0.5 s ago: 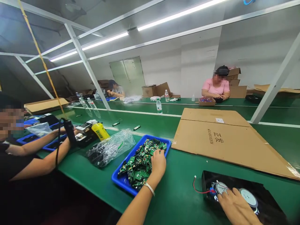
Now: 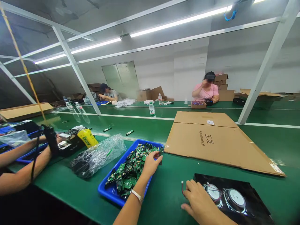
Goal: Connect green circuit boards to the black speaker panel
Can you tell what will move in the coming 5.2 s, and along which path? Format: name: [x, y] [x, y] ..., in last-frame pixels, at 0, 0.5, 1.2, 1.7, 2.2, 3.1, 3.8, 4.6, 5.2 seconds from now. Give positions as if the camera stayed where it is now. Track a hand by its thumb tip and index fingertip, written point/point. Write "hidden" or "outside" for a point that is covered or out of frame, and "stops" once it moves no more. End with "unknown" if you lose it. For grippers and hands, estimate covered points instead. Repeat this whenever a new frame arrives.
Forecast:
black speaker panel: [230, 199] [230, 199] [230, 199] [230, 199] [230, 199] [208, 186] [199, 183] [202, 182] [202, 182]
green circuit board: [158, 154] [179, 171] [181, 173] [184, 172] [185, 173] [187, 185] [175, 169] [175, 173] [178, 175]
left hand: [163, 155]/[161, 155] [182, 173]/[179, 168] [179, 177]/[181, 169] [179, 177]/[183, 169] [181, 176]/[185, 171] [193, 189]/[189, 182] [176, 170]/[180, 166] [182, 175]/[181, 171] [182, 175]/[181, 172]

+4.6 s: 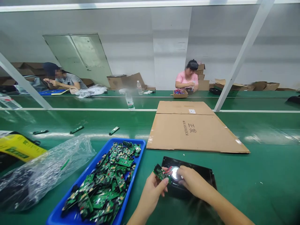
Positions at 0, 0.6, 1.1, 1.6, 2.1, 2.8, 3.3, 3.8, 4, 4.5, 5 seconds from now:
green circuit board: [161, 174] [164, 176] [166, 177] [169, 180] [171, 182] [168, 178] [169, 179] [169, 179] [169, 179] [165, 177] [169, 176]
left hand: [168, 177]/[167, 170] [168, 176]/[167, 170] [169, 176]/[167, 170] [172, 179]/[172, 174] [173, 182]/[176, 176] [173, 176]/[173, 178] [173, 179]/[174, 178] [173, 178]/[173, 178] [173, 177]/[172, 176] [169, 175]/[167, 173] [172, 175]/[168, 171]
right hand: [184, 181]/[178, 181] [178, 173]/[175, 174] [176, 176]/[175, 184] [177, 179]/[178, 186] [178, 178]/[179, 185] [177, 177]/[180, 186] [176, 178]/[178, 185] [179, 178]/[179, 177] [179, 178]/[179, 175] [184, 177]/[180, 175] [181, 175]/[178, 182]

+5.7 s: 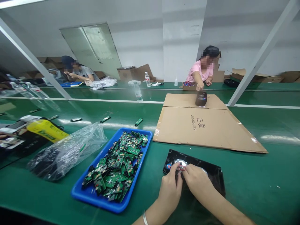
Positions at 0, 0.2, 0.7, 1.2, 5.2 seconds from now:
left hand: [178, 174]/[181, 163] [178, 173]/[180, 164] [179, 173]/[183, 170] [179, 173]/[183, 170] [159, 126]/[160, 126]
right hand: [187, 170]/[183, 175] [186, 168]/[184, 174] [187, 168]/[184, 168] [187, 176]/[182, 166] unknown

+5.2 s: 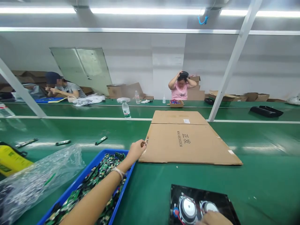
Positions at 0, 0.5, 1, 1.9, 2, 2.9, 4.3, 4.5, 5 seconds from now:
black speaker panel: hidden [205, 215] [205, 215] [205, 215] [205, 215] [205, 215] [203, 214] [203, 213] [194, 213]
green circuit board: [144, 144] [164, 194] [160, 188] [163, 215] [163, 214] [162, 214] outside [183, 218] [166, 194]
left hand: [147, 146]/[147, 145] [162, 189]/[159, 197] [159, 192]/[154, 191] [168, 212]/[166, 199] [167, 211]/[166, 198] [165, 215]/[165, 197] outside [186, 218]/[178, 219] [167, 193]/[161, 196]

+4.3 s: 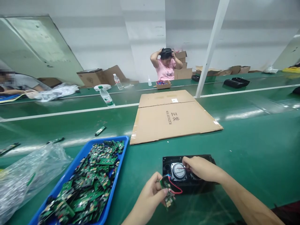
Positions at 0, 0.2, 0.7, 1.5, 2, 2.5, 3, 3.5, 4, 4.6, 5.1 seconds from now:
black speaker panel: [189, 173] [189, 171] [180, 173] [181, 169] [178, 164] stops
green circuit board: [167, 190] [172, 179] [156, 166] [165, 163] [170, 170] [171, 171] [171, 172] [171, 172] [169, 167] [169, 170] [170, 173]
left hand: [170, 187]/[163, 187] [174, 179]/[168, 181] [156, 164]/[152, 168] [167, 165]/[161, 163] [171, 172]/[168, 168] [172, 173]/[177, 171] [172, 173]/[177, 167] [172, 172]/[176, 169] [170, 170]/[168, 161] [171, 173]/[171, 165] [170, 174]/[171, 168]
right hand: [192, 167]/[186, 169] [191, 172]/[185, 173] [178, 171]/[176, 177] [176, 172]/[176, 175] [178, 170]/[178, 177] [177, 169]/[177, 178] [177, 169]/[174, 167] [178, 170]/[176, 173] [178, 171]/[176, 176] stops

